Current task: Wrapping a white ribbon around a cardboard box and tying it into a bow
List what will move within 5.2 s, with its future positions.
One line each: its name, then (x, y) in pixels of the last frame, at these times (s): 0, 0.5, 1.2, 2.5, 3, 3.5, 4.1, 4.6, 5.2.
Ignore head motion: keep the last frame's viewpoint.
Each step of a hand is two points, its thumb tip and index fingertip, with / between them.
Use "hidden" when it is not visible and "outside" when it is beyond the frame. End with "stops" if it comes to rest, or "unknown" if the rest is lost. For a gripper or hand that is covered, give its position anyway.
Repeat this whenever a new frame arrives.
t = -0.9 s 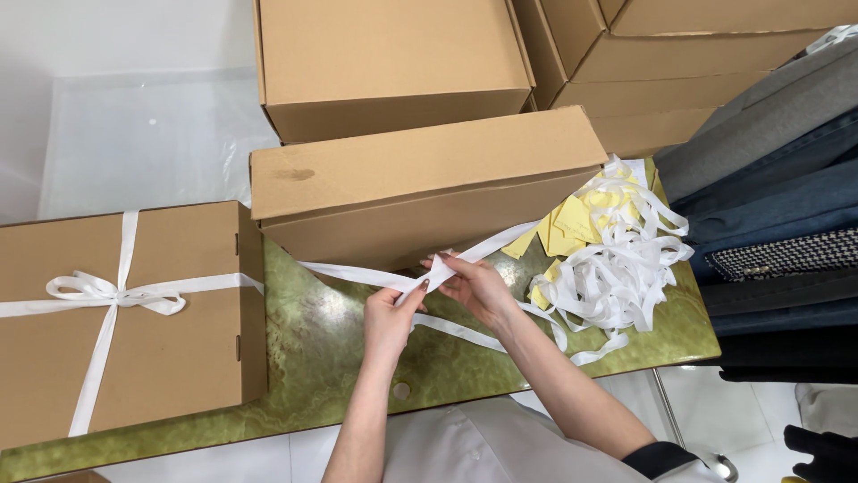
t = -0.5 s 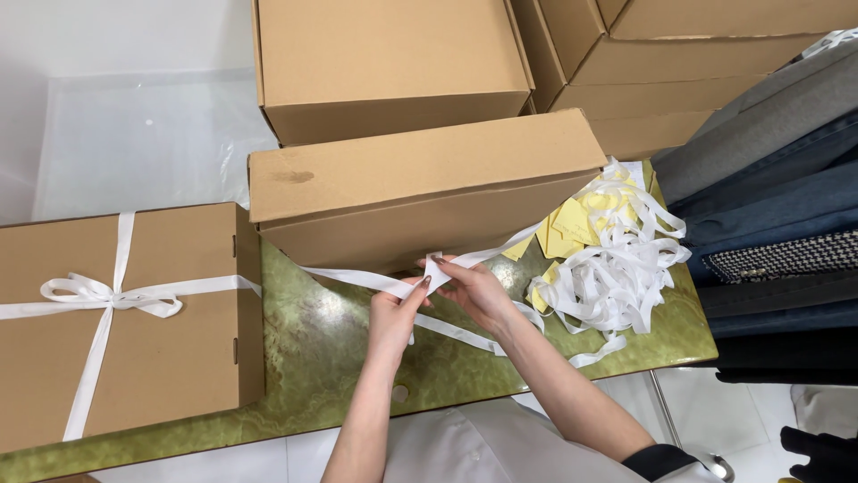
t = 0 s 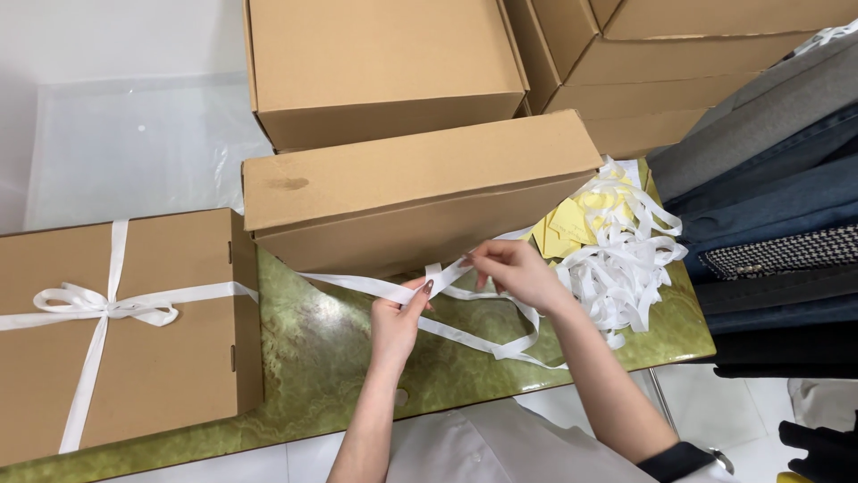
long white ribbon: (434, 282) (433, 281) (430, 288) (419, 278) (404, 273) (402, 272) (401, 269) (404, 270) (387, 268)
left hand: (430, 289)/(431, 281) (432, 288)/(431, 276) (433, 293)/(436, 291) (431, 283)/(440, 289) (401, 304)/(408, 317) (404, 306)/(414, 320) (409, 304)/(425, 311) (416, 305)/(429, 303) (362, 310)/(335, 294)
right hand: (474, 264)/(465, 268) (446, 270)/(435, 273) (459, 233)/(456, 233) outside outside outside (394, 36)/(390, 38) (421, 186)/(381, 91) (419, 232)/(382, 139)

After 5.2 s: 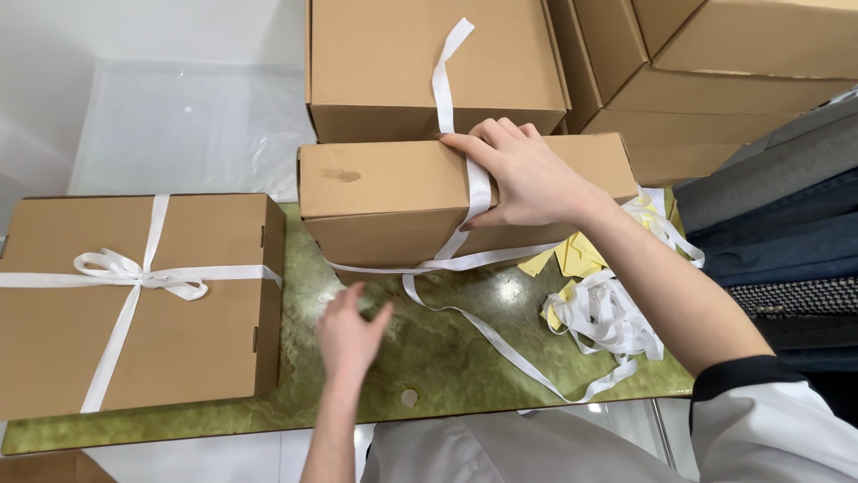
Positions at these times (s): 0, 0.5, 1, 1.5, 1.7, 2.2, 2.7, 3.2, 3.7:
brown cardboard box with a small stain: (459, 208) (465, 231) (456, 234) (445, 230) (443, 230) (436, 251) (419, 272) (409, 276) (411, 281)
long white ribbon: (432, 266) (444, 287) (449, 279) (452, 273) (453, 274) (449, 289) (433, 295) (417, 287) (401, 279)
left hand: (391, 306)/(366, 287) (375, 303)/(333, 239) (376, 302)/(334, 249) (376, 295)/(333, 246) (377, 299)/(336, 248) (370, 315)/(329, 272) (338, 323)/(319, 292) (323, 324)/(317, 305) (300, 326)/(308, 322)
right hand: (466, 234)/(443, 140) (477, 241)/(449, 150) (476, 217)/(446, 132) (589, 227)/(635, 192) (553, 240)/(565, 212) (568, 224)/(567, 215) (558, 224)/(539, 223) (536, 212)/(520, 222) (562, 210)/(545, 225)

